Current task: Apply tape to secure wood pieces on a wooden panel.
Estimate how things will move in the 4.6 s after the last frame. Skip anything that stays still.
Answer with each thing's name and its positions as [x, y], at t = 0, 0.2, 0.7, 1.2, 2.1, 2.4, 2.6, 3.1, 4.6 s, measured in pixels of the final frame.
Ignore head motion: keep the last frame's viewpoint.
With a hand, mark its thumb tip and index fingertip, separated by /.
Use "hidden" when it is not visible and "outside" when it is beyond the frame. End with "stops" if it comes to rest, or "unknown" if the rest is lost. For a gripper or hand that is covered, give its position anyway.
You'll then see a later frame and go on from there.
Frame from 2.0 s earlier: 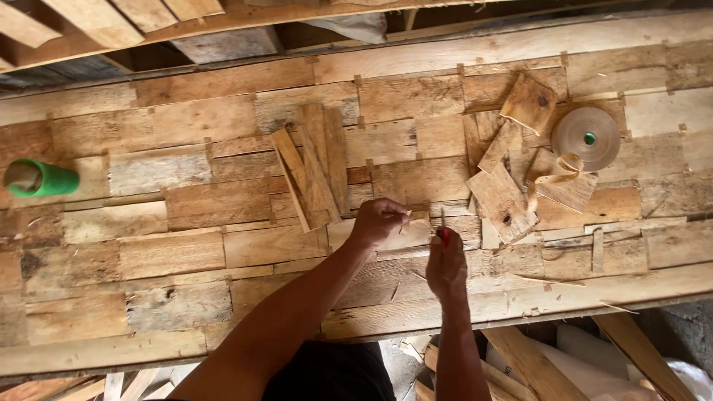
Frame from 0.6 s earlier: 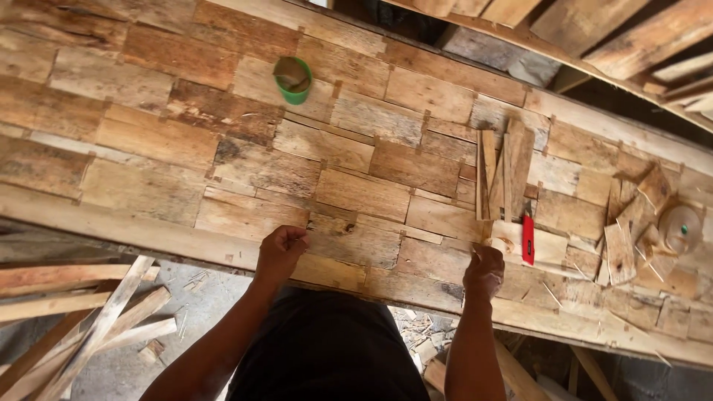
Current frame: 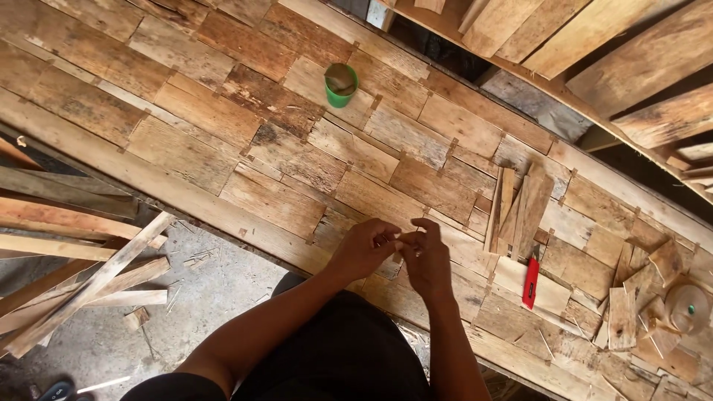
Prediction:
strip of brown tape: [397, 237] [385, 238] [376, 233] [375, 226] [348, 198] [348, 200] [343, 200] [345, 166] [342, 119]
left hand: [400, 246]/[397, 234] [386, 242]/[384, 237] [378, 231]/[372, 238] [366, 212]/[364, 217] [337, 181]/[337, 178] [340, 188]/[333, 176] [340, 191]/[327, 169] [322, 139]/[322, 136] [334, 108]/[328, 102]
right hand: [398, 242]/[412, 223] [384, 243]/[395, 218] [379, 231]/[373, 240] [384, 237]/[381, 246] [370, 219]/[373, 195] [360, 212]/[356, 213] [355, 211]/[351, 216] [364, 186]/[362, 190] [350, 137]/[351, 135]

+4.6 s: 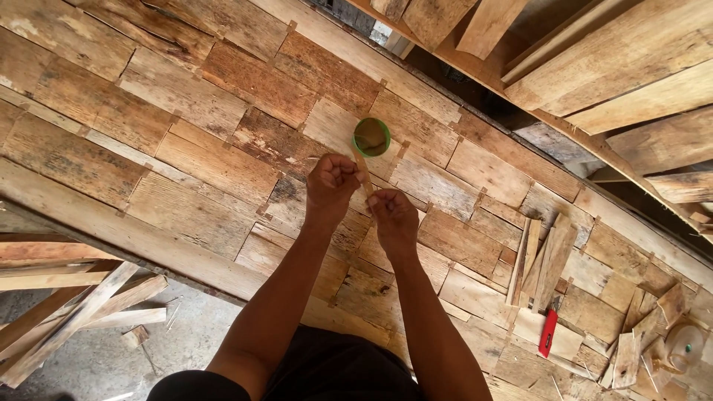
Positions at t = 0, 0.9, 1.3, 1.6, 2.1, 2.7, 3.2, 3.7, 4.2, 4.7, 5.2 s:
red utility knife: [548, 332] [548, 332] [559, 329] [553, 323] [547, 337] [421, 339] [403, 317] [418, 322] [413, 323] [409, 323] [408, 300]
strip of brown tape: [365, 180] [404, 284] [425, 318] [424, 331] [419, 321] [389, 303] [372, 286] [330, 219] [326, 208] [332, 214] [338, 220]
left hand: [358, 171]/[350, 164] [403, 286]/[415, 266] [423, 322]/[435, 295] [421, 329]/[435, 307] [414, 323]/[431, 300] [381, 313]/[404, 287] [368, 296]/[389, 270] [331, 233]/[335, 226] [329, 233]/[325, 204] [320, 234]/[327, 205] [338, 226]/[329, 203]
right hand: [373, 198]/[373, 195] [532, 328]/[565, 325] [542, 334]/[565, 331] [543, 333]/[559, 333] [544, 343]/[534, 332] [429, 345]/[430, 326] [414, 325]/[415, 312] [425, 335]/[429, 320] [421, 332]/[423, 316] [414, 333]/[416, 318] [412, 311]/[408, 299]

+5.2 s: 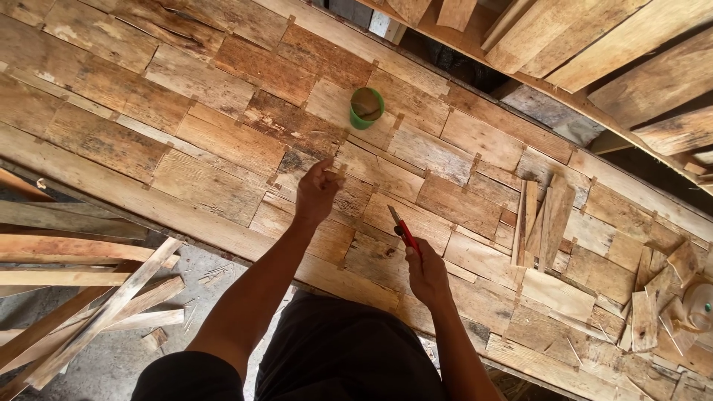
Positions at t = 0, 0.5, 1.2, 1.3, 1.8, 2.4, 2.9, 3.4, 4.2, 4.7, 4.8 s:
red utility knife: [407, 235] [397, 222] [392, 223] [392, 223] [393, 224] [391, 225] [387, 223] [371, 224] stops
strip of brown tape: [340, 175] [363, 195] [356, 219] [356, 219] [353, 219] [353, 223] [351, 226] [347, 227] stops
left hand: [340, 180]/[332, 159] [360, 200]/[357, 176] [368, 217]/[371, 197] [369, 218]/[372, 198] [356, 207]/[365, 193] [361, 214]/[366, 197] [360, 215]/[366, 199] [350, 218]/[355, 199] [347, 217]/[354, 205] stops
right hand: [411, 246]/[407, 240] [405, 234]/[404, 220] [401, 235]/[400, 222] [400, 235]/[400, 222] [402, 236]/[401, 223] [400, 237]/[399, 222] [396, 237]/[397, 221] [385, 235]/[384, 223] stops

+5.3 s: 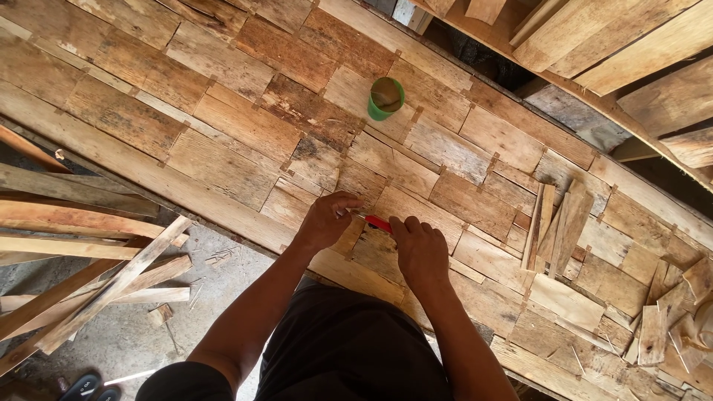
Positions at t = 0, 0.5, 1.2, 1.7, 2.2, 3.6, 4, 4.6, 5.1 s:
red utility knife: [380, 224] [382, 205] [362, 168] stops
strip of brown tape: [354, 227] [343, 202] [340, 169] [370, 133] [379, 91] [393, 88] [387, 92] [386, 92] [380, 100]
left hand: [352, 215]/[362, 203] [341, 201]/[347, 190] [340, 169]/[333, 145] [366, 134]/[368, 101] [376, 93]/[373, 73] [374, 83]/[364, 91] [381, 92]/[379, 95] [381, 94]/[377, 97] [377, 94]/[374, 100]
right hand: [398, 236]/[394, 218] [388, 220]/[394, 203] [363, 180]/[372, 164] [376, 132]/[375, 133] [385, 88]/[391, 90] [400, 87]/[403, 95] [392, 90]/[397, 93] [393, 90]/[397, 95] [383, 90]/[403, 85]

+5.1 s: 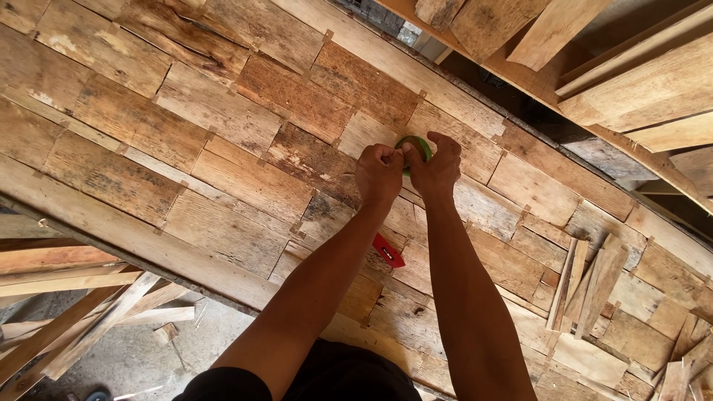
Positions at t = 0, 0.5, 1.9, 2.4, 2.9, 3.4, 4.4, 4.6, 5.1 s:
strip of brown tape: [402, 156] [401, 152] [426, 242] [338, 315] [324, 315] stops
small piece of brown tape: hidden hidden hidden [494, 187] [490, 174] [492, 175] [490, 170] [489, 172] [492, 176]
left hand: [398, 150]/[394, 156] [395, 154]/[395, 158] [418, 248]/[416, 249] [353, 307]/[349, 302] [338, 306]/[333, 301] stops
right hand: [406, 146]/[429, 136] [408, 142]/[436, 131] [440, 234]/[435, 236] [487, 175]/[486, 179] [485, 166]/[485, 167] [480, 168]/[488, 167] [479, 161]/[488, 168] [477, 163]/[487, 168] [482, 171]/[482, 171]

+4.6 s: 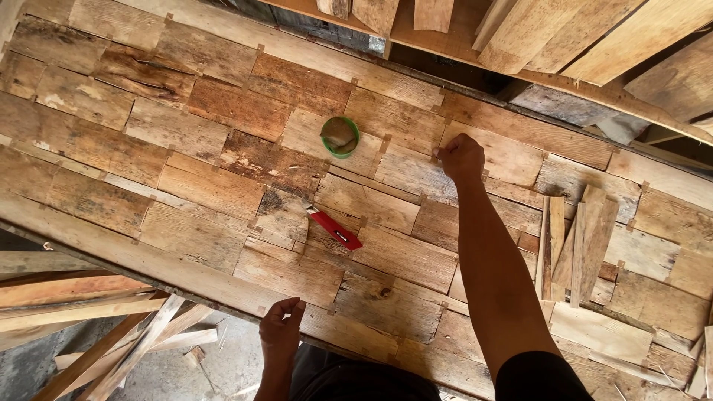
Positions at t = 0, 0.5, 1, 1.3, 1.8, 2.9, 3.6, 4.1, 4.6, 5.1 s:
strip of brown tape: [289, 315] [289, 313] [288, 314] [285, 317] [286, 314] [327, 300] [312, 303] [331, 174] [320, 149] [321, 148]
small piece of brown tape: [437, 154] [438, 156] [448, 140] [437, 110] [441, 98] [436, 146] [436, 146] hidden hidden hidden
left hand: [302, 304]/[299, 301] [301, 302]/[299, 299] [301, 304]/[298, 300] [298, 306]/[295, 304] [297, 306]/[294, 304] [301, 314]/[317, 253] [264, 325]/[297, 244] [267, 189]/[290, 180] [311, 149]/[308, 154] [320, 143]/[308, 150]
right hand: [434, 149]/[446, 152] [438, 156]/[440, 155] [446, 139]/[445, 142] [457, 108]/[439, 114] [459, 106]/[442, 104] [338, 303]/[334, 286] [330, 295]/[332, 279] [328, 178]/[339, 168] [327, 146]/[339, 138] [325, 147]/[336, 141]

